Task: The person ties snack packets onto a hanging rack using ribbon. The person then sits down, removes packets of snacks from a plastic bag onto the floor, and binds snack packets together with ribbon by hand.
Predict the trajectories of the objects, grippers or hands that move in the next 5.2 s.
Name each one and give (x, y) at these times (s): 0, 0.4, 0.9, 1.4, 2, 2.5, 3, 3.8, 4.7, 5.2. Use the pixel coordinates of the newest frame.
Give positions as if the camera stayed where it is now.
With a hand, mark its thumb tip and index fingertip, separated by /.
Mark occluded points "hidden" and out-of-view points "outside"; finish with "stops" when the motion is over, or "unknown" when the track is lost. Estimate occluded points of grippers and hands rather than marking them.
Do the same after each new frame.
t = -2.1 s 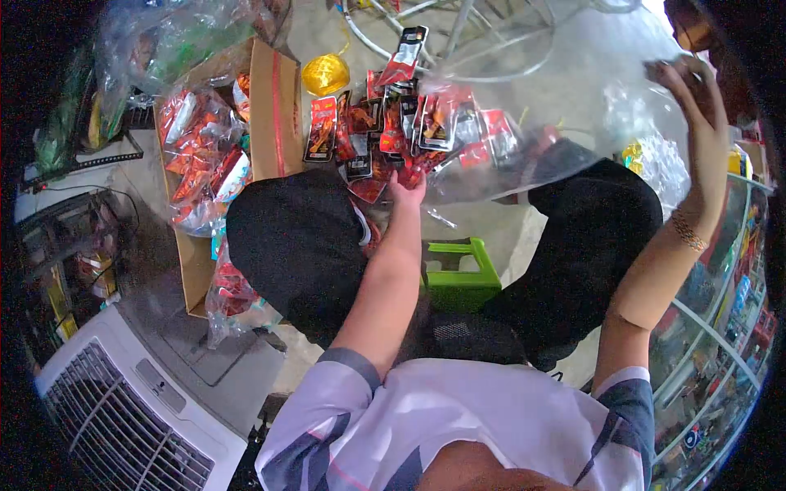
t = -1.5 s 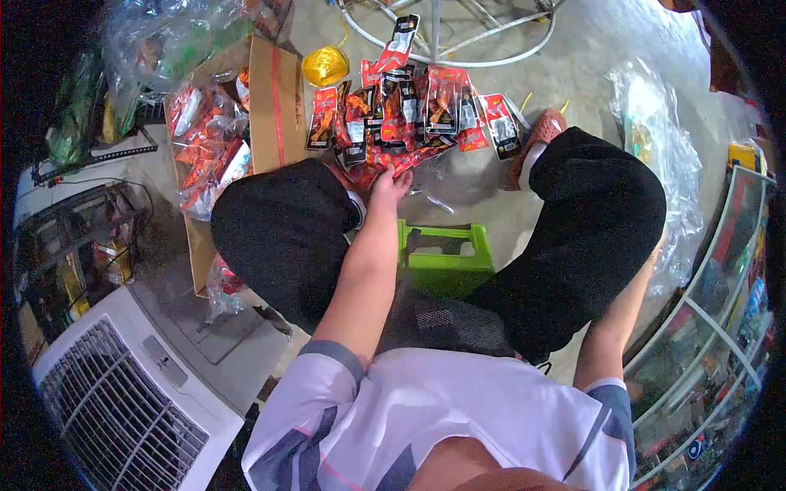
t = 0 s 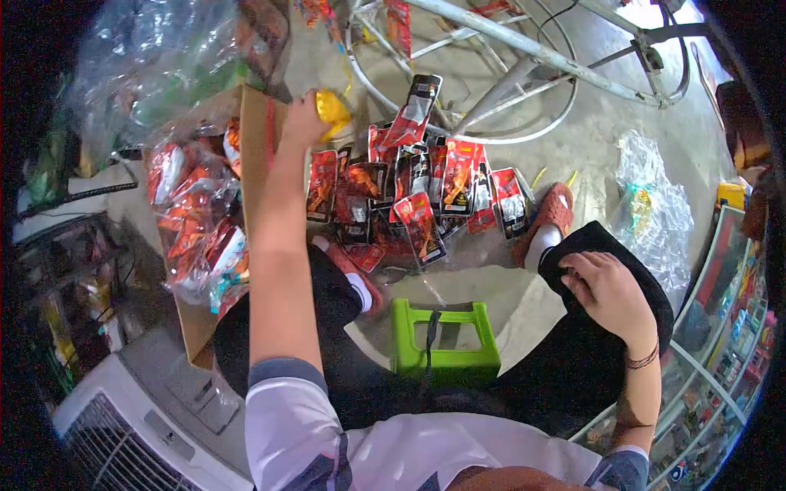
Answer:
yellow ribbon spool: (329, 113) (211, 283) outside (81, 417) (568, 251) (512, 134) stops
red and black snack packet: (419, 227) (419, 227) (419, 227) (419, 227) (419, 227) (419, 227) (425, 238) (409, 214) (407, 210) (418, 263)
left hand: (326, 122)/(313, 88) (209, 361)/(141, 202) outside unknown
right hand: (571, 281)/(573, 268) (557, 344)/(550, 321) (728, 397)/(722, 404) (677, 400)/(689, 396) (700, 315)/(686, 303) (731, 301)/(721, 277) unknown

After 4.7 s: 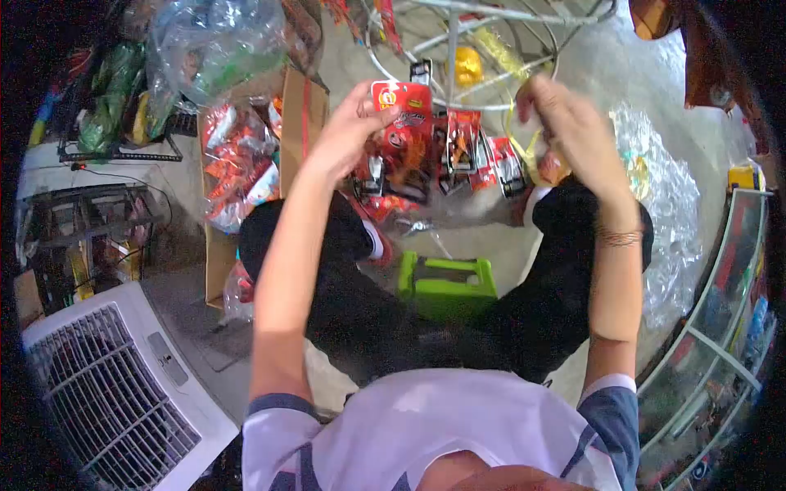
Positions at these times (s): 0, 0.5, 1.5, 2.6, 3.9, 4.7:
red and black snack packet: (403, 139) (408, 172) (423, 164) (432, 175) (447, 156) (423, 142)
left hand: (398, 108)/(394, 86) (380, 73)/(417, 99) (406, 90)/(420, 90) (421, 102)/(425, 104) (421, 92)/(417, 92) (221, 86)/(219, 95)
right hand: (534, 97)/(519, 92) (453, 114)/(442, 108) (443, 98)/(445, 82) (439, 111)/(444, 89) (445, 99)/(444, 92) (504, 116)/(502, 93)

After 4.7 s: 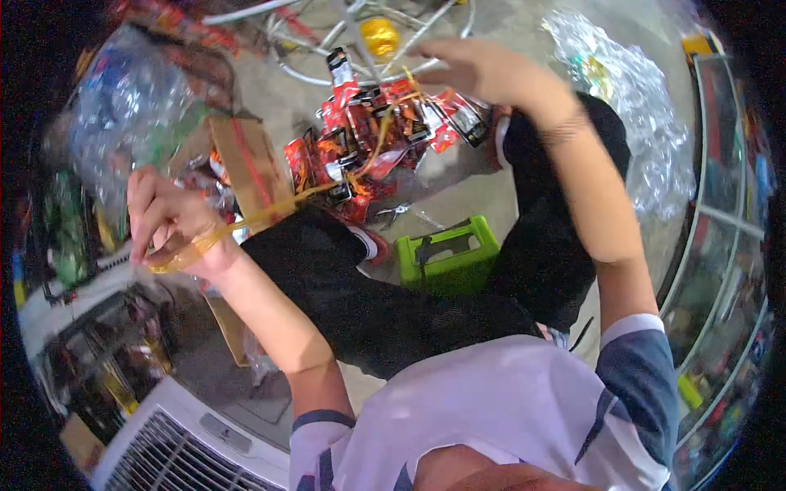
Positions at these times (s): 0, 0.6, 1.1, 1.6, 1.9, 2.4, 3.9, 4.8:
red and black snack packet: (366, 133) (367, 191) (369, 178) stops
left hand: (132, 204)/(135, 213) (237, 131)/(240, 115) (398, 222)/(380, 197) (426, 390)/(409, 371) (414, 378)/(414, 367) (424, 384)/(424, 372) unknown
right hand: (430, 77)/(419, 54) (575, 215)/(570, 214) (554, 205)/(548, 203) (614, 150)/(612, 134) (610, 158)/(611, 131) (603, 154)/(606, 128) (479, 52)/(479, 51) (528, 46)/(525, 51)

